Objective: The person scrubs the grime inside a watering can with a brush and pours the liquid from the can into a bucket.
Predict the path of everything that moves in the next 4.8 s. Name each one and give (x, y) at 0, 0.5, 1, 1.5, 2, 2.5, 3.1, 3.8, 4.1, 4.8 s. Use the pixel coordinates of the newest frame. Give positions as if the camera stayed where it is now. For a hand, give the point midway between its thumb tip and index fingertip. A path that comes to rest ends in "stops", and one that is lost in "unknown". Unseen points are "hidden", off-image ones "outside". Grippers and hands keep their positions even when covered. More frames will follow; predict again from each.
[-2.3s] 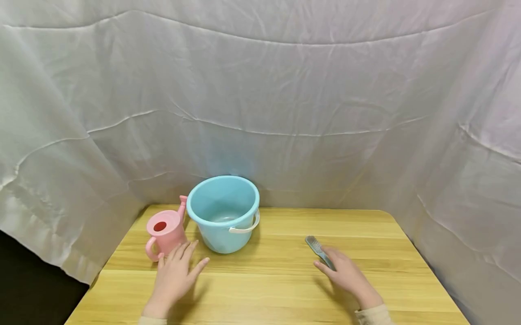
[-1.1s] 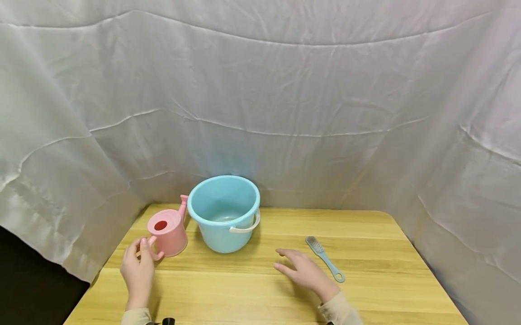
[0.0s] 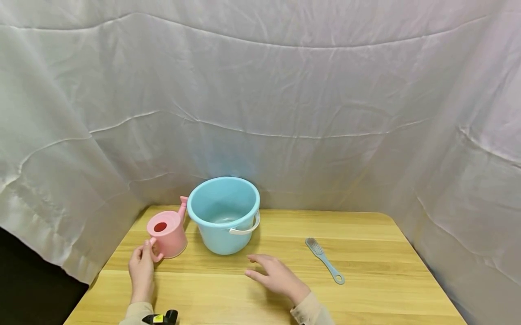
pink watering can: (168, 234) (166, 235) (161, 242) (153, 249) (150, 252) (146, 255) (143, 258) (148, 263) (153, 265) (173, 268)
left hand: (153, 242) (152, 243) (142, 248) (130, 253) (124, 253) (119, 254) (117, 252) (123, 256) (129, 259) (150, 261)
right hand: (248, 263) (233, 264) (213, 263) (195, 260) (186, 246) (181, 243) (173, 249) (181, 256) (187, 258) (209, 263)

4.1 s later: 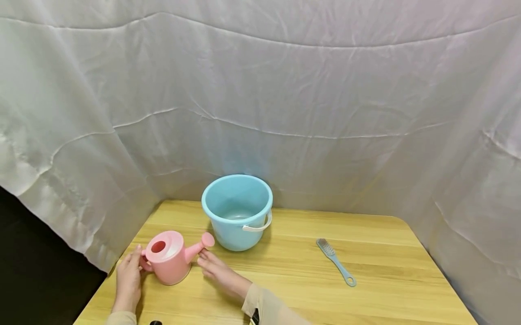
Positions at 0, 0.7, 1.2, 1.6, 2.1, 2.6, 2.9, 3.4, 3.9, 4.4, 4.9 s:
pink watering can: (169, 257) (188, 261) (203, 265) (217, 266) (241, 268) (273, 266) (277, 266) (286, 265) stops
left hand: (146, 251) (165, 254) (182, 256) (195, 257) (219, 257) (252, 257) (256, 256) (267, 254) stops
right hand: (201, 253) (222, 258) (239, 265) (253, 270) (280, 271) (309, 266) (314, 269) (324, 266) (334, 265) (355, 249) (354, 264)

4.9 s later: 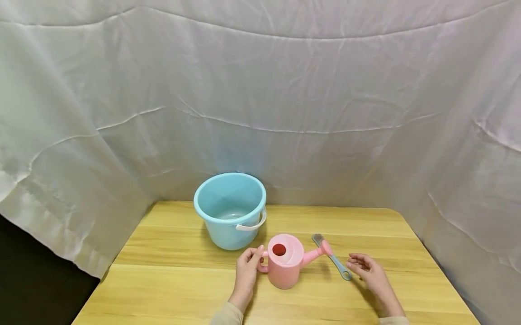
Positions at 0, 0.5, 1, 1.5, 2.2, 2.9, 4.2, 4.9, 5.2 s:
light blue cleaning brush: (333, 257) (333, 257) (332, 257) (331, 257) (332, 255) (334, 250) (355, 231) (355, 231) (347, 233)
right hand: (350, 259) (344, 267) (342, 270) (343, 271) (345, 269) (346, 259) (373, 237) (380, 237) (374, 238)

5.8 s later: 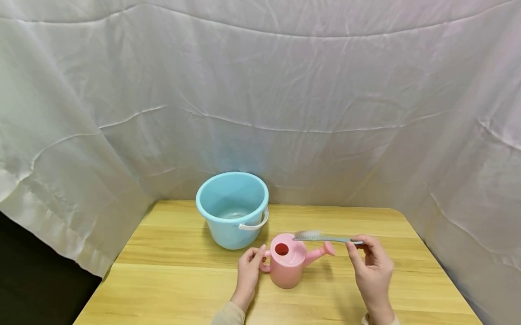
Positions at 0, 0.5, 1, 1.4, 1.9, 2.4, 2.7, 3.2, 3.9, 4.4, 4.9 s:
light blue cleaning brush: (328, 238) (312, 244) (305, 246) (300, 244) (292, 240) (287, 237) (284, 237) (283, 237) (283, 244) stops
right hand: (352, 240) (333, 243) (325, 244) (315, 242) (302, 233) (294, 225) (290, 223) (286, 224) (285, 231) (285, 238) (287, 240)

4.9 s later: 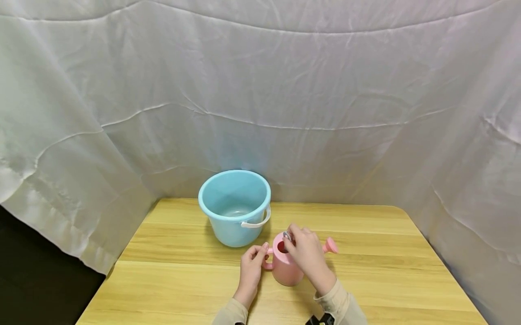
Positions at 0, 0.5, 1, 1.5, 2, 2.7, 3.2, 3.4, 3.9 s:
right hand: (289, 238) (292, 237) (293, 232) (292, 227) (290, 233) (288, 239) (290, 234) (290, 228) (289, 226)

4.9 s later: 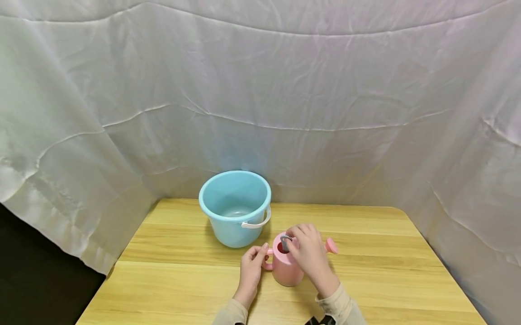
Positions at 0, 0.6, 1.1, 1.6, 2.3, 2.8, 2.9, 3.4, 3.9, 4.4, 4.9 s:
right hand: (289, 238) (290, 225) (289, 224) (287, 235) (287, 230) (288, 225) (288, 226) (285, 234) (284, 236) (280, 236) (278, 235)

